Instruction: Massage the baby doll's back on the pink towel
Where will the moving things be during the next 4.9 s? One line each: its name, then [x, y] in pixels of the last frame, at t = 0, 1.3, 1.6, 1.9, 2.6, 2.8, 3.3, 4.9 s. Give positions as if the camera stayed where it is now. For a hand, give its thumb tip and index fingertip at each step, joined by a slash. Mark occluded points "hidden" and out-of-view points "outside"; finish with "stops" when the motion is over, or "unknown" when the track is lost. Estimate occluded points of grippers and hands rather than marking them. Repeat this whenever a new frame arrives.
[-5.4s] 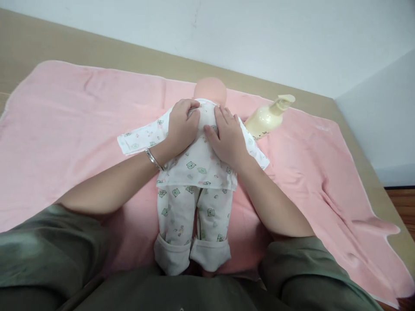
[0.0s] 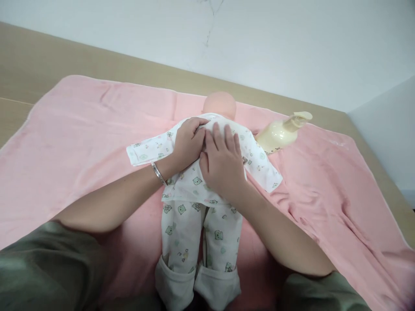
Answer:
left hand: [200, 128]/[209, 124] [215, 140]/[214, 124] [208, 128]/[209, 122] [214, 139]/[214, 128] [210, 131]/[216, 130] [205, 128]/[211, 120] [208, 130]/[210, 120] [211, 131]/[214, 125]
right hand: [205, 149]/[209, 127] [220, 142]/[222, 127] [214, 141]/[210, 125] [219, 139]/[225, 123] [213, 147]/[217, 126] [210, 149]/[208, 129] [221, 133]/[223, 119] [215, 147]/[212, 126]

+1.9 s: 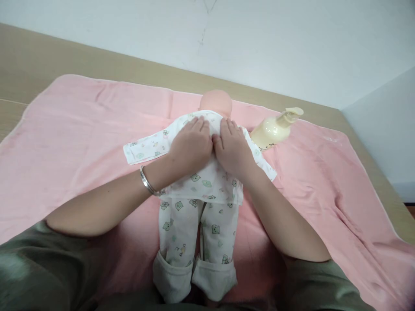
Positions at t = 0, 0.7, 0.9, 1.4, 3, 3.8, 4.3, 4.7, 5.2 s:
left hand: [209, 136]/[209, 126] [206, 129]/[212, 128] [201, 125]/[206, 118] [204, 127]/[206, 118] [207, 128]/[209, 123] [203, 124]/[203, 130] [206, 131]/[209, 122] [204, 125]/[206, 120] [204, 127]/[203, 119]
right hand: [214, 136]/[221, 120] [209, 144]/[212, 124] [206, 146]/[204, 127] [216, 131]/[218, 117] [211, 144]/[207, 124] [209, 143]/[212, 124] [212, 134]/[222, 119] [207, 139]/[205, 123] [210, 135]/[211, 117]

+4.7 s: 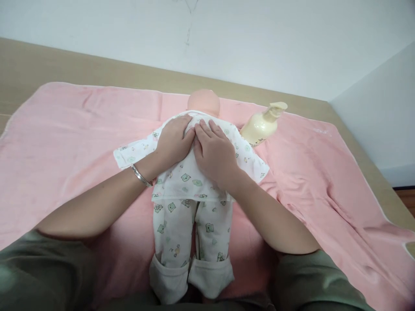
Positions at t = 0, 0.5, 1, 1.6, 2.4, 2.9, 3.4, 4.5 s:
right hand: [196, 139]/[194, 123] [200, 134]/[200, 116] [201, 135]/[199, 118] [195, 141]/[199, 123] [197, 138]/[203, 122] unknown

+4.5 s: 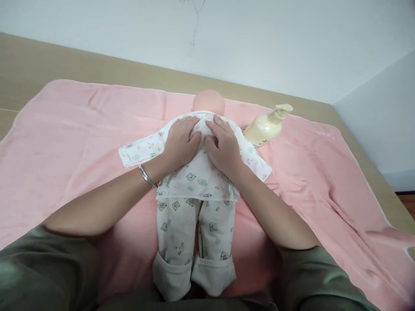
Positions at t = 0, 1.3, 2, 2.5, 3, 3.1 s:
left hand: [197, 130]/[201, 120] [199, 131]/[206, 122] [238, 50]/[273, 77] [256, 68]/[271, 95] [246, 75]/[263, 104] [238, 77]/[262, 104]
right hand: [210, 134]/[204, 120] [224, 126]/[211, 103] [276, 87]/[289, 43] [277, 80]/[284, 59] [257, 87]/[248, 108] [259, 86]/[248, 111]

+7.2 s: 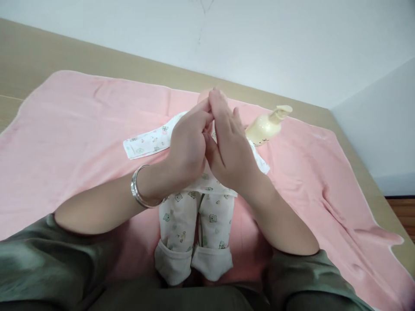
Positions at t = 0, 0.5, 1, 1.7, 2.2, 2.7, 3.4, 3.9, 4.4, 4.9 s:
left hand: [210, 116]/[218, 127] [210, 120]/[219, 113] [196, 125]/[208, 118] [196, 125]/[207, 119] [196, 125]/[204, 117] stops
right hand: [207, 128]/[205, 92] [210, 127]/[204, 113] [203, 136]/[196, 121] [202, 139]/[196, 122] [197, 143]/[195, 125] [207, 134]/[216, 118] [213, 129]/[223, 117] [205, 136]/[196, 121] [195, 147]/[196, 126] [206, 135]/[201, 117]

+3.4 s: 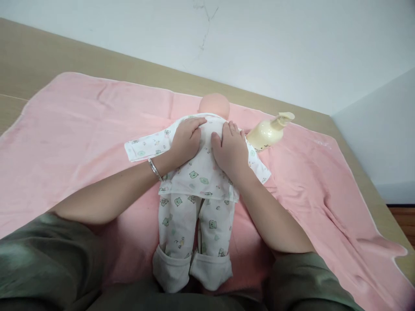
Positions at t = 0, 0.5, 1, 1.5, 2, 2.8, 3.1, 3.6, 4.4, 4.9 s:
left hand: [196, 128]/[206, 121] [196, 129]/[209, 123] [194, 129]/[206, 121] [196, 129]/[208, 120] [207, 135]/[207, 120] [206, 131]/[204, 118] [204, 127]/[204, 121] [208, 136]/[209, 122] [205, 130]/[208, 119] [205, 130]/[209, 121]
right hand: [215, 133]/[225, 121] [206, 140]/[198, 125] [196, 151]/[197, 130] [207, 139]/[203, 121] [217, 132]/[221, 120] [212, 139]/[218, 124] [210, 142]/[205, 126] [215, 135]/[215, 122] [213, 136]/[207, 120] [213, 136]/[206, 120]

